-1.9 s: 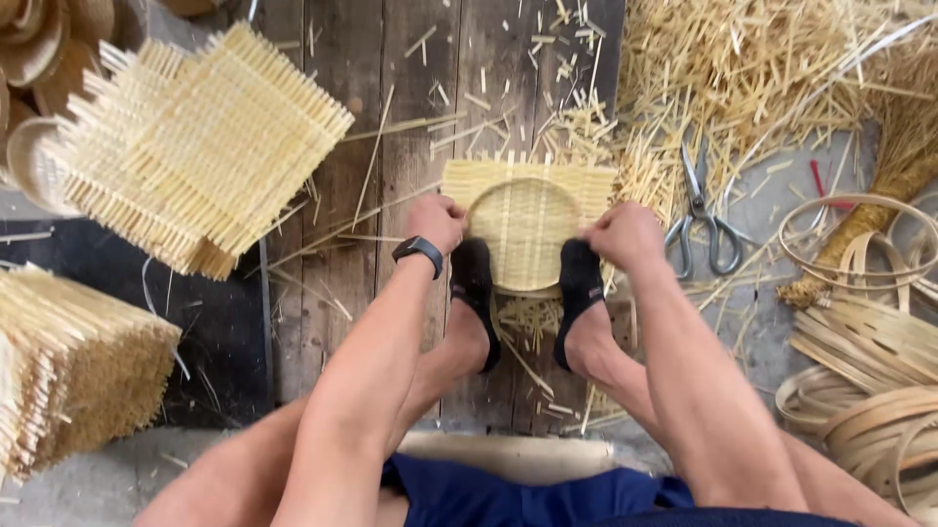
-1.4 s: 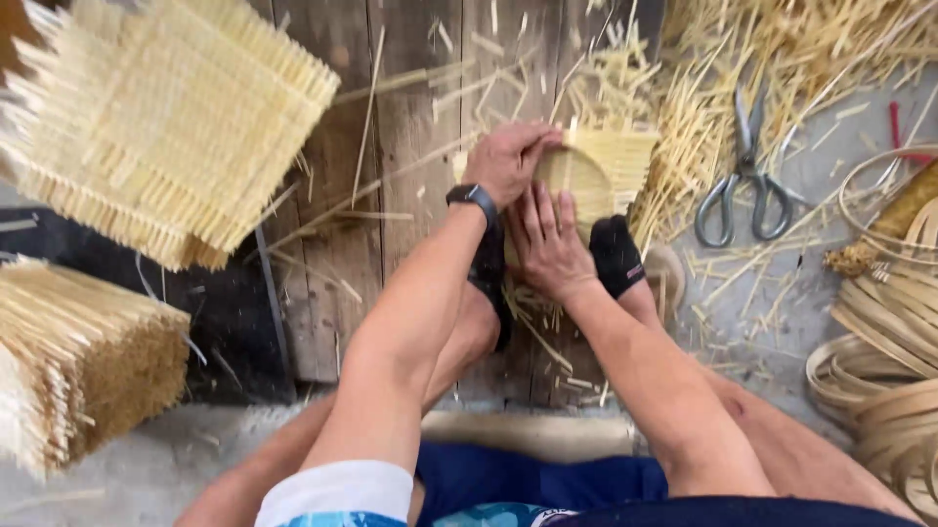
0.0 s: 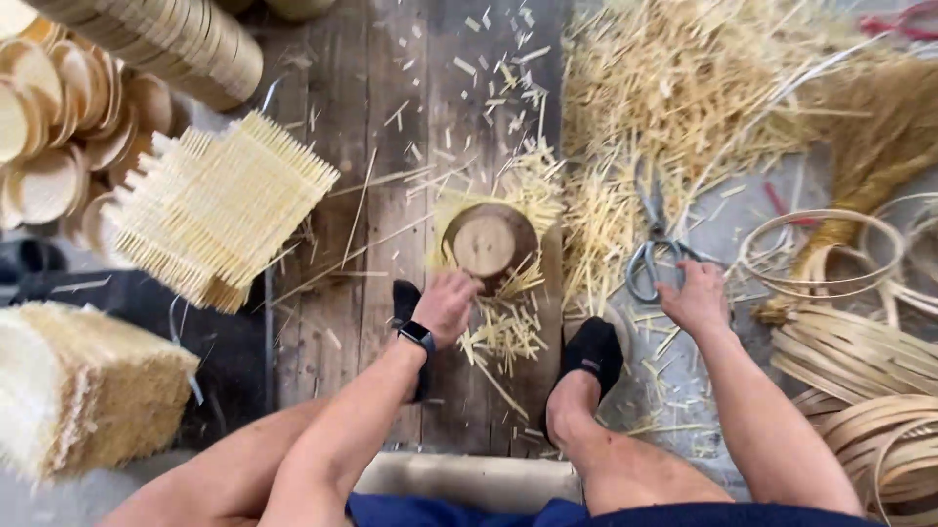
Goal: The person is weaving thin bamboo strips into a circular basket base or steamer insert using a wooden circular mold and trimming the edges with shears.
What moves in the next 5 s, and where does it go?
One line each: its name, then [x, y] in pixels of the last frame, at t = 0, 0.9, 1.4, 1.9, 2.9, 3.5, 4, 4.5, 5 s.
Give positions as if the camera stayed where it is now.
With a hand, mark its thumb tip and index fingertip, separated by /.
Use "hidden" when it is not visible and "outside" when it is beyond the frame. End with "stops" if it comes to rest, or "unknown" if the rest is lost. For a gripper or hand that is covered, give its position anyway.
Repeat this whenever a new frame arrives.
metal shears: [658, 242] [572, 257] [569, 251] [562, 257] [564, 271] [567, 262] [565, 258] [567, 260] [572, 263]
round wooden mold: [490, 244] [508, 259] [509, 267] [500, 272] stops
woven bamboo mat: [457, 220] [473, 235] [492, 221] [497, 231] [460, 237] [461, 240] [486, 227] [460, 234] hidden
left hand: [467, 306]/[479, 287] [535, 279]/[501, 228] [517, 298]/[527, 246] [489, 311]/[529, 270] [525, 288]/[493, 234] [522, 294]/[501, 236] [508, 311]/[519, 252] [522, 297]/[492, 237] [512, 298]/[511, 239]
right hand: [657, 285]/[683, 261] [576, 277]/[604, 260] [577, 272]/[605, 254] [580, 267]/[597, 265] [575, 292]/[595, 284] [570, 280]/[606, 267] [580, 275]/[602, 258] [584, 278]/[600, 273] [592, 276]/[608, 278]

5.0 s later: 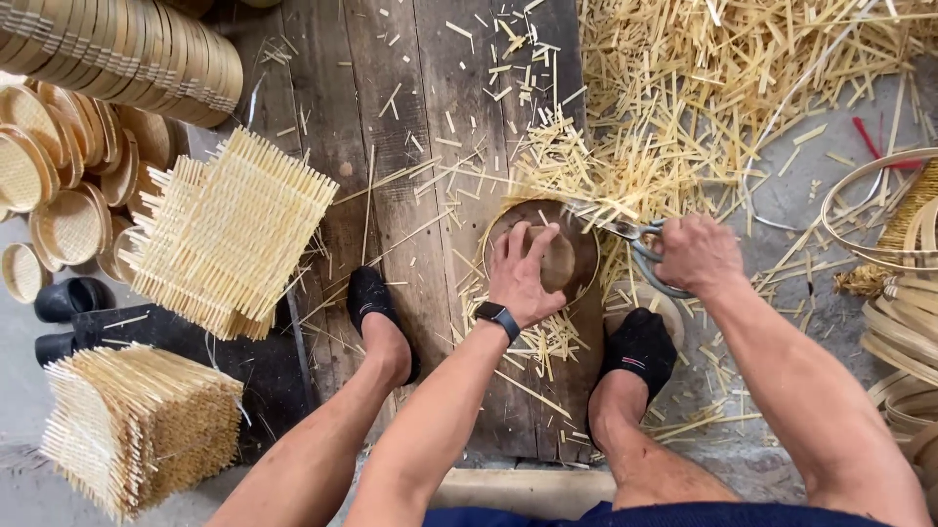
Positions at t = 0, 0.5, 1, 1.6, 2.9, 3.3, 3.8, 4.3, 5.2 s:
metal shears: [632, 233] [635, 225] [625, 233] [619, 227] [690, 213] stops
round wooden mold: [542, 255] [541, 248] [539, 256] [538, 260] [557, 256] [551, 263] [555, 250] [540, 262] [636, 312]
bamboo hoop: hidden hidden hidden hidden [560, 256] [555, 261] [558, 249] [539, 259] [503, 211]
left hand: [559, 288]/[550, 221] [559, 300]/[553, 220] [554, 292]/[554, 224] [559, 292]/[554, 226] [571, 202]/[559, 196] [502, 253]/[498, 255] [506, 265]/[512, 274] [501, 283]/[502, 268] [468, 234]/[468, 244]
right hand: [658, 245]/[679, 245] [666, 244]/[681, 235] [650, 257]/[672, 243] [630, 251]/[673, 223] [603, 244]/[612, 243] [602, 278]/[610, 285] [602, 279]/[594, 278] [587, 279]/[601, 267] [682, 298]/[681, 256]

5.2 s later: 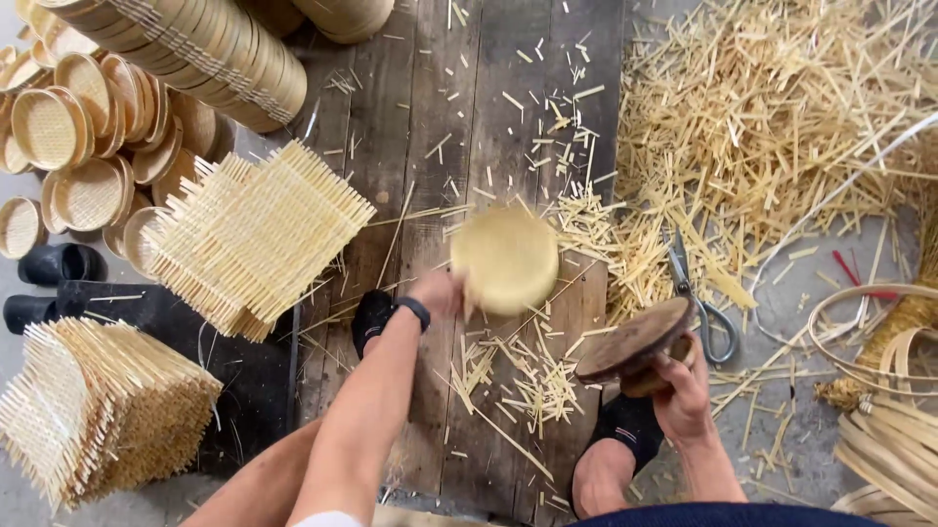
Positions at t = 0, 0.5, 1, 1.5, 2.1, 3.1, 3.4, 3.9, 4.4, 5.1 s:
round wooden mold: [638, 347] [553, 329] [517, 312] [512, 303] [512, 303] [512, 303] [512, 303] hidden hidden hidden
woven bamboo mat: [504, 259] [108, 267] stops
woven bamboo mat: [286, 230] [286, 230] [272, 219] [304, 171] [263, 247] [293, 213] stops
woven bamboo mat: hidden hidden hidden hidden hidden [248, 168] [146, 121] [532, 290] [534, 290] [561, 306]
bamboo hoop: [885, 340] [885, 340] [885, 340] [885, 340] [885, 340] [885, 340] [885, 340] [885, 340] [885, 340] outside
left hand: [469, 273]/[465, 283] [530, 315]/[528, 317] [320, 262]/[308, 242] [311, 208]/[305, 197] [213, 281]/[215, 289] [232, 229]/[235, 228] [184, 158]/[185, 153] [519, 304]/[494, 274] [477, 297]/[473, 290] [482, 268]/[458, 244]
right hand: [662, 356]/[663, 322] [617, 328]/[592, 314] [577, 339]/[568, 346] [592, 332]/[582, 329] [599, 344]/[590, 343] [608, 345]/[601, 343] [609, 328]/[598, 327] [578, 309]/[586, 298] [581, 302]/[588, 287] outside

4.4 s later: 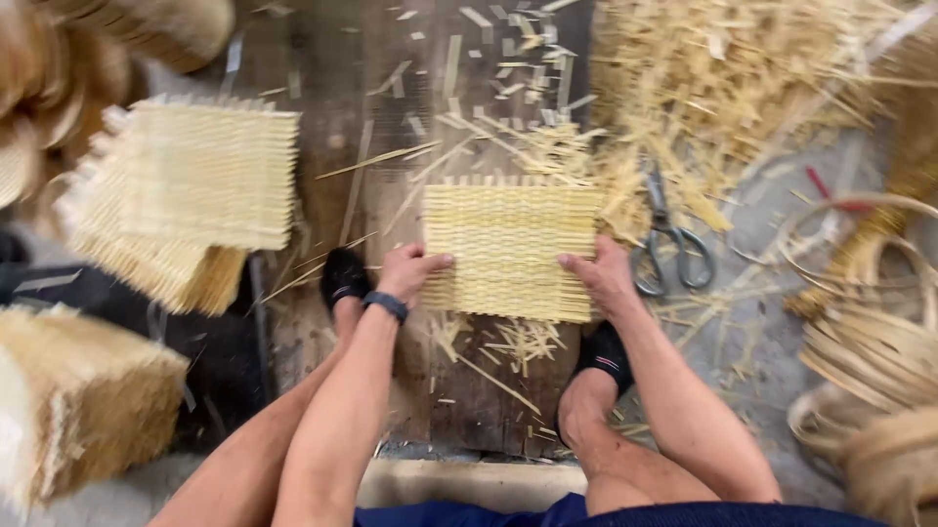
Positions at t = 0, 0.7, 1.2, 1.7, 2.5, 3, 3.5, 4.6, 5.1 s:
woven bamboo mat: [510, 249] [547, 267] [547, 267] [547, 267] [547, 267] [547, 267] [547, 267] [532, 259] [518, 266]
bamboo hoop: [857, 249] outside outside [666, 426] [549, 265] [541, 297] [537, 272] [533, 260] [522, 271]
left hand: [449, 260]/[443, 253] [455, 230]/[425, 205] [590, 262]/[586, 234] [609, 258]/[629, 266] [467, 186]/[514, 202] [491, 187]/[483, 220] [484, 253]/[480, 242] [484, 245]/[478, 238] [480, 236]/[468, 234]
right hand: [561, 258]/[566, 241] [927, 289]/[931, 290] outside [678, 278]/[676, 260] [680, 182]/[661, 182] [652, 205]/[656, 252] [597, 261]/[606, 251] [599, 248]/[607, 243] [564, 263]/[587, 227]

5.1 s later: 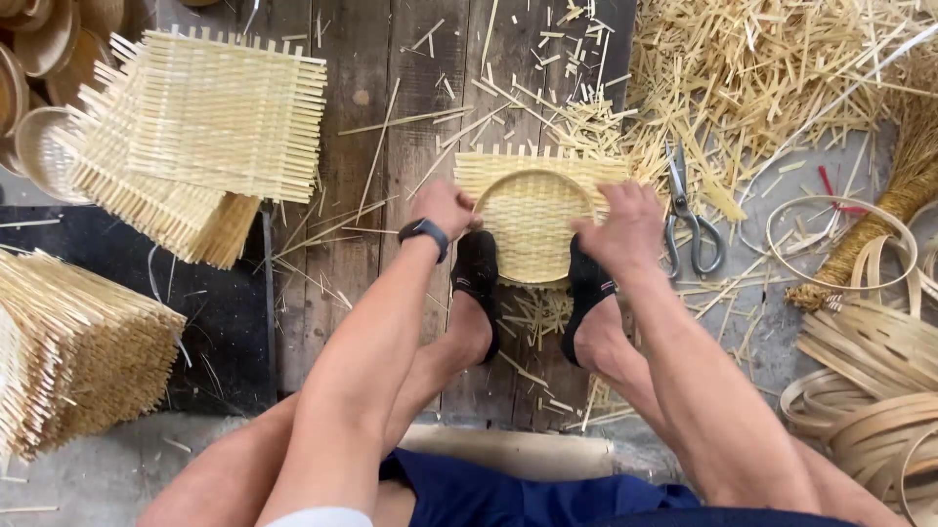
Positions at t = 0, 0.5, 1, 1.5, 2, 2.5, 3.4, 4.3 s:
woven bamboo mat: [538, 217] [556, 208] [556, 217] [551, 214] [560, 181] [544, 199] [524, 214] [637, 166]
bamboo hoop: [535, 225] [550, 220] [551, 225] [549, 223] [556, 202] [539, 220] [520, 229] hidden
left hand: [485, 190]/[471, 188] [552, 162]/[555, 150] [552, 165]/[553, 152] [547, 163]/[549, 155] [544, 132]/[545, 136] [531, 148]/[533, 150] [468, 195]/[464, 208] [558, 273]/[591, 245]
right hand: [571, 224]/[596, 189] [537, 287]/[533, 296] [545, 275]/[545, 272] [546, 274]/[546, 267] [503, 251]/[523, 194] [551, 161]/[551, 154] [476, 166]/[498, 164] [686, 244]/[722, 223]

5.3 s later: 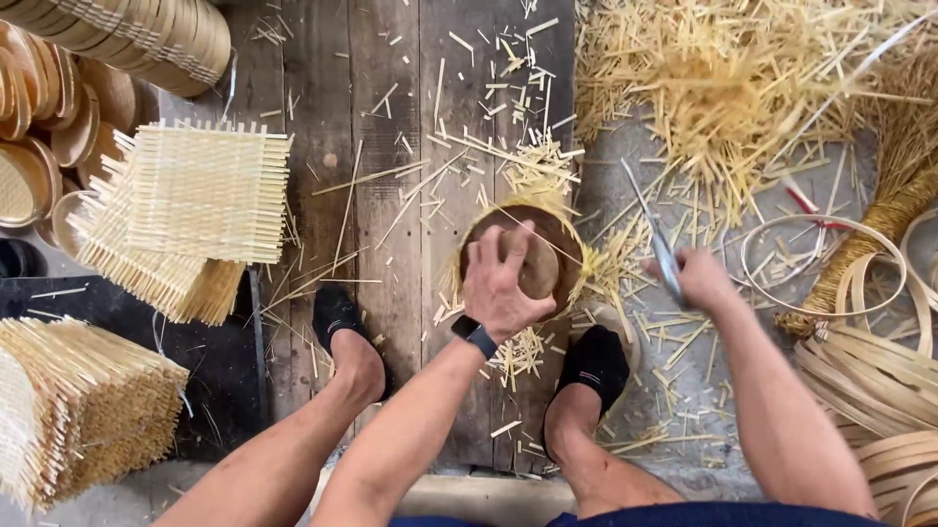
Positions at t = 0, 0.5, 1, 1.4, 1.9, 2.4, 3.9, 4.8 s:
metal shears: [660, 249] [580, 300] [591, 266] [601, 260] [596, 246] [602, 251] [609, 259] [596, 248]
woven bamboo mat: [528, 205] [502, 212] [514, 214] [517, 221] [519, 222] [470, 243] [501, 211] [549, 268]
left hand: [545, 293]/[527, 220] [542, 294]/[500, 233] [544, 296]/[524, 234] [538, 306]/[540, 244] [513, 313]/[554, 261] [537, 290]/[521, 222] [539, 297]/[523, 229] [535, 294]/[514, 226]
right hand: [645, 267]/[670, 279] [571, 298]/[579, 316] [594, 298]/[632, 275] [607, 275]/[650, 264] [611, 275]/[642, 257] [629, 272]/[650, 259] [627, 272]/[643, 262] [620, 272]/[640, 254]

